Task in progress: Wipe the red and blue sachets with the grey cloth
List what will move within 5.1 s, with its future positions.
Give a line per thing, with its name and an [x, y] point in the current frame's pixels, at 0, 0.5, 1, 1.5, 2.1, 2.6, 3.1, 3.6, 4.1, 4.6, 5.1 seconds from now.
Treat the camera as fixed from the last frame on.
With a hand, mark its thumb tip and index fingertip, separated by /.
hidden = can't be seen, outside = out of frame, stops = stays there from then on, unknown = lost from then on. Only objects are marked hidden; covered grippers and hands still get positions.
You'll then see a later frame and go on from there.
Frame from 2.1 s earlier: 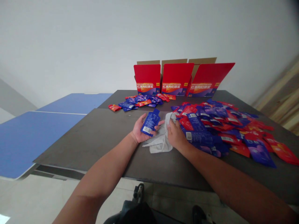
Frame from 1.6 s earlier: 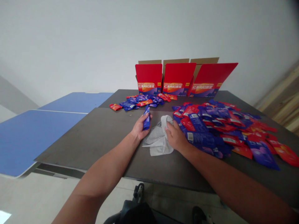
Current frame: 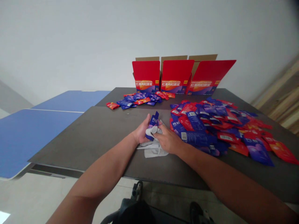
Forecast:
blue sachet: [152, 126] [154, 129] [150, 125] [149, 124] [145, 109] [216, 133] [211, 133] stops
blue sachet: hidden hidden hidden hidden hidden hidden hidden [127, 105] [125, 104] [135, 108] [151, 115]
left hand: [151, 115]/[161, 123] [155, 117]/[160, 130] [149, 113]/[158, 120] [150, 115]/[156, 117] [151, 107]/[152, 98] [216, 143]/[220, 126] [192, 118]/[192, 113] [133, 105]/[124, 101] [133, 104]/[127, 103] unknown
right hand: [158, 138]/[150, 133] [165, 127]/[162, 119] [160, 135]/[152, 131] [162, 126]/[158, 118] [157, 130]/[152, 122] unknown

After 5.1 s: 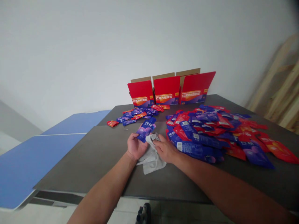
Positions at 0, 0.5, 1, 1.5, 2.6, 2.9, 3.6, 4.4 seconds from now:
grey cloth: [152, 157] [155, 153] [157, 147] [153, 156] [154, 155] [152, 157] [157, 151] [154, 150]
blue sachet: [146, 129] [152, 131] [151, 132] [154, 130] [149, 131] [150, 134] [154, 140] [143, 130]
left hand: [140, 135]/[145, 128] [147, 132]/[150, 130] [145, 131]/[147, 129] [148, 130]/[153, 125] [143, 132]/[148, 125] [146, 131]/[154, 132] [153, 134]/[159, 130] [142, 129]/[143, 127]
right hand: [156, 146]/[148, 139] [160, 141]/[154, 134] [164, 134]/[162, 126] [157, 148]/[148, 143] [158, 144]/[151, 139] [156, 150]/[147, 147] [162, 139]/[158, 129] [160, 140]/[156, 131]

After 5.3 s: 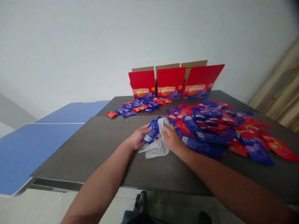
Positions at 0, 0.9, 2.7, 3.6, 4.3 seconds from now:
blue sachet: [152, 131] [153, 135] [195, 128] stops
left hand: [153, 129]/[157, 124] [152, 124]/[160, 133] [182, 116]/[178, 118] [133, 115]/[127, 112] [136, 120]/[132, 115]
right hand: [164, 131]/[159, 124] [161, 135]/[156, 129] stops

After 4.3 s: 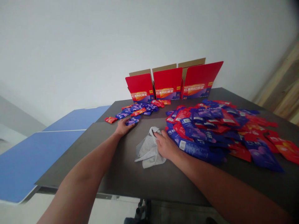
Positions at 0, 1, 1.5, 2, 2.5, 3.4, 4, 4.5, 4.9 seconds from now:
grey cloth: [150, 149] [149, 158] [152, 160] [155, 154] [153, 153] [157, 150] [153, 153] [157, 145] [152, 153]
blue sachet: [133, 121] [142, 134] [148, 140] [148, 142] [143, 135] [147, 140] [145, 135] [143, 138] [141, 135]
left hand: [134, 125]/[131, 119] [139, 129]/[149, 131] [146, 132]/[153, 139] [147, 132]/[156, 142] [139, 128]/[150, 130] [141, 148]/[153, 130] [144, 134]/[143, 122] [145, 136]/[150, 128] [136, 127]/[147, 126]
right hand: [157, 140]/[152, 133] [154, 149]/[145, 147] [155, 147]/[148, 142] [159, 137]/[154, 131] [159, 138]/[153, 131] [162, 136]/[159, 127] [158, 146]/[150, 144] [164, 136]/[159, 125] [156, 149]/[147, 148]

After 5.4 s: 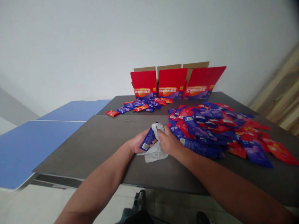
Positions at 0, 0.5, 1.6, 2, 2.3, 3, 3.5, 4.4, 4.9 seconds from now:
blue sachet: [149, 139] [147, 128] [150, 135] [148, 131] [151, 137] [148, 132] [150, 140] [140, 129] [201, 125]
left hand: [153, 128]/[157, 138] [146, 125]/[149, 123] [150, 128]/[156, 127] [146, 122]/[156, 127] [151, 126]/[158, 131] [144, 122]/[154, 126] [152, 126]/[156, 138] [141, 122]/[149, 118] [202, 137]/[210, 120]
right hand: [160, 137]/[154, 130] [163, 133]/[160, 124] [165, 131]/[161, 123] [155, 146]/[148, 143] [161, 136]/[155, 130] [155, 146]/[149, 144] [158, 139]/[154, 130] [158, 136]/[155, 127] unknown

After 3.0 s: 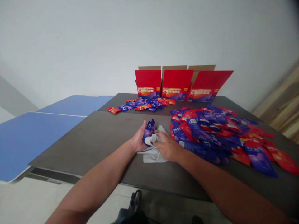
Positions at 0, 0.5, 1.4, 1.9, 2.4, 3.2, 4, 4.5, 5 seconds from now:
blue sachet: [149, 132] [151, 140] [142, 128] [206, 128] [198, 129] stops
red sachet: [143, 106] [143, 106] [143, 106] [143, 106] [143, 106] [144, 106] [138, 103] [146, 120] [146, 117]
left hand: [147, 121]/[156, 126] [155, 125]/[158, 138] [145, 121]/[152, 117] [207, 141]/[216, 123] [198, 123]/[200, 118] [146, 110]/[142, 107] [144, 107]/[141, 107] [148, 125]/[142, 121] [143, 119]/[138, 116]
right hand: [156, 146]/[150, 144] [160, 139]/[155, 130] [160, 137]/[157, 127] unknown

